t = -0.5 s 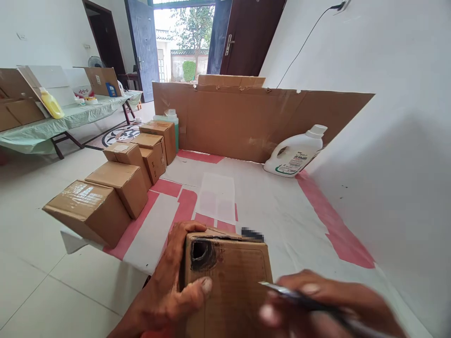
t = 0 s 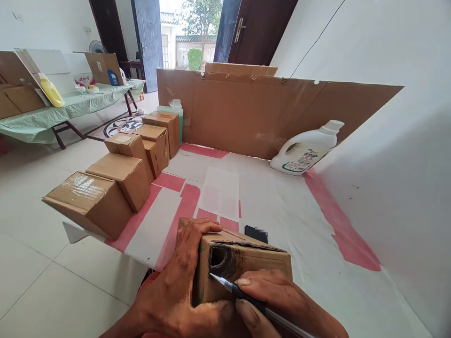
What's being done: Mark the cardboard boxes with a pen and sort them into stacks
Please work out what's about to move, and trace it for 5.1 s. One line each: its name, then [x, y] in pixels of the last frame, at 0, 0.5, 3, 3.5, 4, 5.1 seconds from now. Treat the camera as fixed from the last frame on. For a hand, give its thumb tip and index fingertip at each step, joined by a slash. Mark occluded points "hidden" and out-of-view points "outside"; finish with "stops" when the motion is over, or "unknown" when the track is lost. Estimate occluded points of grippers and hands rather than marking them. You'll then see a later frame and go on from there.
cardboard box with green print: [236, 272] [229, 279] [221, 258] [213, 257] [205, 276] [189, 234]
black and clear pen: hidden [348, 297] [230, 222] stops
blue smartphone: [256, 236] [256, 236] hidden hidden [298, 261] [263, 241]
left hand: [233, 309]/[221, 233] [235, 321]/[224, 238] [205, 302]/[208, 238] [203, 293]/[204, 236] [182, 249]/[183, 210] unknown

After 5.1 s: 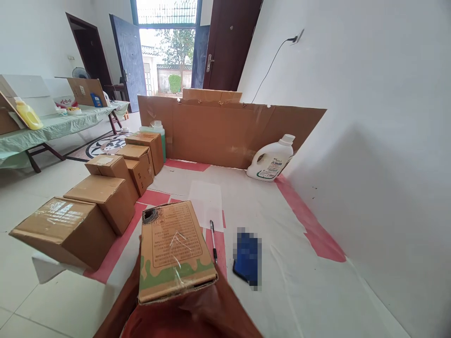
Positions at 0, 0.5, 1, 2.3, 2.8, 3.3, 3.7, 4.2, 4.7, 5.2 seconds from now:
cardboard box with green print: [175, 252] [177, 245] [182, 184] [305, 171] [307, 166] [303, 169] [298, 172] [292, 177] stops
plain brown cardboard box: [65, 233] [65, 233] [65, 233] [65, 233] [65, 233] [65, 233] [73, 235] [136, 241] [190, 223] [184, 219]
right hand: [198, 307]/[200, 259] [221, 241]/[211, 224] [202, 190]/[201, 186] [302, 186]/[307, 190] unknown

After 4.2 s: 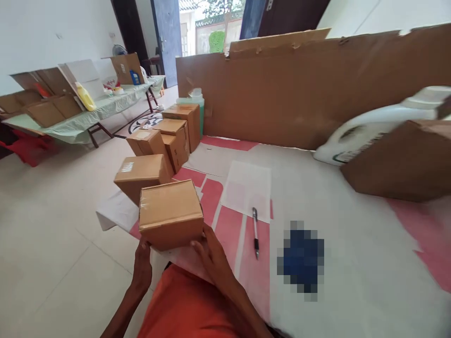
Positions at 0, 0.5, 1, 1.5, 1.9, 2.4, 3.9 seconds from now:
plain brown cardboard box: [171, 215] [228, 207] [220, 201] [226, 204] [218, 184] [215, 258] [216, 272]
left hand: [145, 240]/[156, 228] [204, 231]/[200, 208] [195, 228]/[197, 211] [199, 225]/[194, 199] [208, 202]/[194, 178] [195, 223]/[194, 208] [227, 248]/[228, 225]
right hand: [194, 240]/[195, 218] [253, 227]/[248, 215] [236, 237]/[240, 221] [260, 230]/[256, 215] [231, 198]/[238, 180] unknown

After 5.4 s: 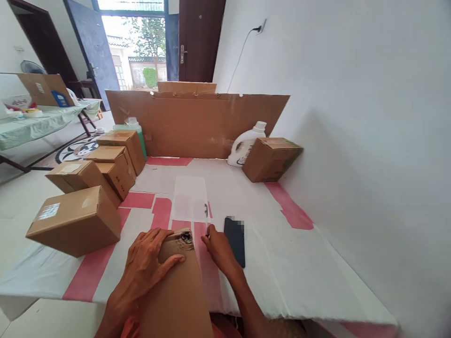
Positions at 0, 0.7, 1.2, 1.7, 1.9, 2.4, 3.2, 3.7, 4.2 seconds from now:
plain brown cardboard box: [175, 286] [178, 295] [172, 305] [152, 321] [155, 316] [180, 303] [176, 277] [174, 292] [166, 268]
black and clear pen: [207, 219] [201, 240] stops
blue smartphone: [235, 241] [235, 240] [235, 259] [193, 285] [196, 283] [217, 272] [234, 250] stops
left hand: [179, 251]/[176, 236] [176, 248]/[172, 236] [181, 257]/[178, 241] [170, 255]/[170, 257] [172, 254]/[172, 253] [179, 252]/[177, 238] [181, 230]/[177, 219] [142, 274]/[153, 258] [126, 251]/[141, 253]
right hand: [206, 237]/[205, 236] [226, 246]/[236, 246] [232, 273]/[222, 257] [223, 279]/[186, 278] [222, 275]/[182, 282] [236, 264]/[200, 268] [243, 250]/[242, 254] [205, 282]/[191, 262] [208, 243]/[193, 226]

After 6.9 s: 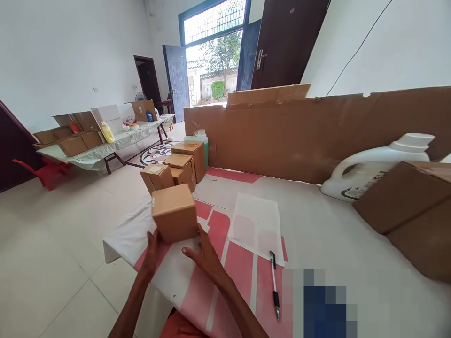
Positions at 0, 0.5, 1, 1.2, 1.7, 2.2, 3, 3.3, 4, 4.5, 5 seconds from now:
small brown cardboard box with white label: [175, 213] [239, 239] [231, 232] [245, 249] [239, 284] [211, 277] outside outside outside outside outside
black and clear pen: [275, 284] [275, 284] [275, 284] [275, 284] [275, 284] [275, 284] [275, 284] [285, 278] outside outside [346, 257]
left hand: [150, 232]/[166, 222] [226, 301]/[213, 253] [218, 267]/[207, 235] [220, 276]/[213, 245] [193, 252]/[191, 240] [187, 277]/[192, 246] [236, 303]/[234, 266] [226, 293]/[223, 260] [249, 331]/[237, 259] [251, 332]/[239, 262] [239, 316]/[229, 259]
right hand: [188, 247]/[197, 224] [268, 262]/[263, 249] unknown

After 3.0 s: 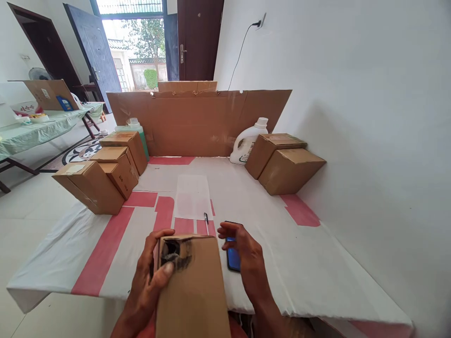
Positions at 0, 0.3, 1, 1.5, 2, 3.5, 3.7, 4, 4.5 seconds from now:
small brown cardboard box with white label: [191, 286] [187, 284] [191, 288] [192, 287] [193, 280] [193, 291] [171, 289] [168, 290] [190, 290]
black and clear pen: [206, 224] [208, 227] [232, 260] [241, 252] [232, 197] [205, 224] stops
blue smartphone: [233, 252] [233, 252] [233, 252] [233, 252] [233, 252] hidden hidden hidden [250, 269]
left hand: [171, 262]/[172, 235] [164, 259]/[164, 235] [180, 275]/[174, 228] [183, 275]/[175, 230] [174, 270]/[168, 231] [176, 280]/[172, 238] [172, 283]/[169, 240] [172, 285]/[170, 241] [167, 277]/[169, 239]
right hand: [230, 229]/[216, 230] [207, 233]/[212, 242] [194, 255]/[187, 255] [203, 250]/[198, 262] [218, 204]/[216, 213] unknown

